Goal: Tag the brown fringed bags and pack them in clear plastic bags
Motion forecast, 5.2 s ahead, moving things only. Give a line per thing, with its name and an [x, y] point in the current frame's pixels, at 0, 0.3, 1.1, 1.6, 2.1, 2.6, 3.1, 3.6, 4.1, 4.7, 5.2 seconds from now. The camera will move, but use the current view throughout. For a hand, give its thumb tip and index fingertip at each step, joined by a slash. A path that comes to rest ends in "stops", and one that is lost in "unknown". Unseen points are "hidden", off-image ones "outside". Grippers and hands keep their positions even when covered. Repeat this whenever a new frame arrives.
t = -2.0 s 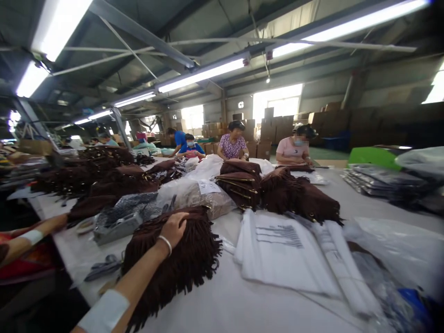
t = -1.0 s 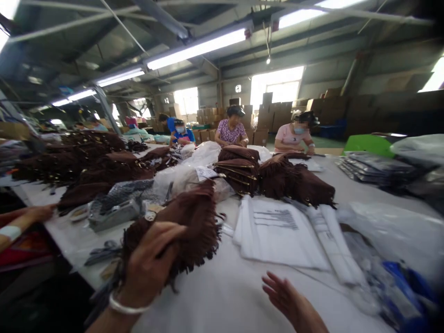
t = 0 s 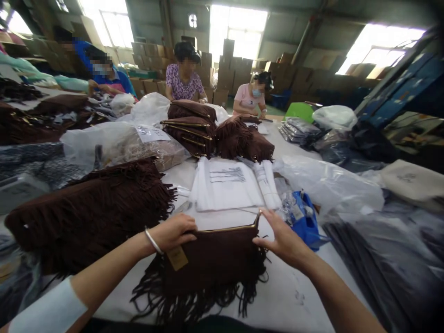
brown fringed bag: [212, 262] [224, 270] [266, 251] [268, 220] [241, 233] [237, 264] [237, 265] [240, 265] [242, 264] stops
tan paper hang tag: [177, 258] [188, 251] [188, 218] [188, 200] [148, 245] [143, 292] [162, 272] [187, 272] [221, 263] [226, 260] hidden
left hand: [196, 239]/[194, 240] [207, 238]/[203, 234] [204, 226]/[204, 213] [194, 184]/[199, 186] [170, 231]/[172, 230] [163, 269]/[166, 268] [177, 256]/[179, 250] [187, 259]/[191, 251] [174, 235]/[181, 224] [179, 221]/[185, 221] [148, 313]/[155, 296]
right hand: [252, 239]/[251, 212] [239, 248]/[241, 248] [274, 228]/[278, 234] [278, 199]/[277, 204] [258, 258]/[244, 246] [197, 299]/[191, 287] [195, 317]/[195, 306] [199, 300]/[195, 288] [217, 270]/[217, 245] [187, 260]/[186, 257] [210, 281]/[201, 253]

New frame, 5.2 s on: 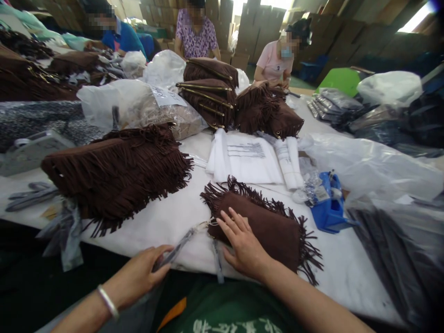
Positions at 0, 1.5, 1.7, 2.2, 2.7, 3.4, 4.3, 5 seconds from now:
brown fringed bag: [262, 231] [255, 237] [255, 236] [255, 235] [249, 231] stops
tan paper hang tag: hidden [242, 231] [240, 233] [247, 232] [255, 231] [249, 231] [235, 233] [235, 233]
left hand: [171, 261]/[175, 248] [212, 204]/[231, 205] [214, 198]/[224, 198] [263, 251]/[276, 234] [282, 257]/[310, 259] [266, 259]/[278, 259] unknown
right hand: [226, 243]/[219, 219] [242, 252]/[228, 235] [235, 273]/[228, 244] [294, 295]/[276, 279] [319, 282]/[302, 270] [286, 260]/[282, 231] [288, 193]/[275, 205] [275, 219]/[260, 205]

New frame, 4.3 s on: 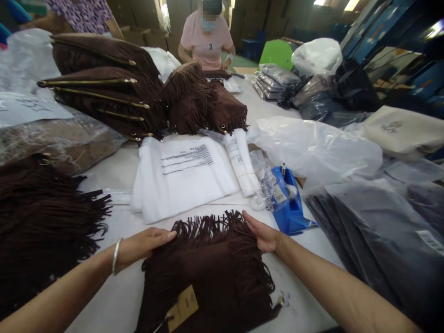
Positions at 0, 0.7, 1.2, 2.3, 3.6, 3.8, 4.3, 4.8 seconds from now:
brown fringed bag: [207, 279] [207, 288] [194, 293] [212, 277] [206, 264] stops
clear plastic bag: [191, 171] [191, 171] [191, 171] [191, 171] [191, 171] [191, 171] [186, 175] [181, 182]
right hand: [243, 212]/[229, 238] [222, 284]/[199, 264] outside/[197, 311] unknown

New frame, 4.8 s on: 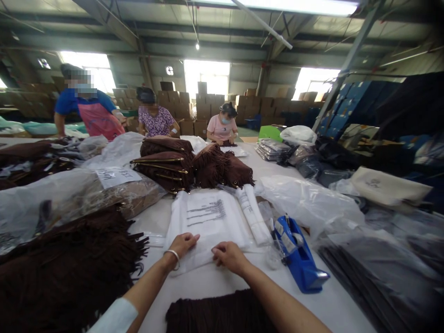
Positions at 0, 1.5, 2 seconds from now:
brown fringed bag: [219, 314] [219, 314] outside
clear plastic bag: [207, 227] [218, 241] [228, 267]
left hand: [202, 237]/[195, 246] [181, 272]/[187, 264] [192, 297]/[192, 299]
right hand: [214, 250]/[211, 254] [266, 254]/[255, 245] [270, 281]/[257, 290]

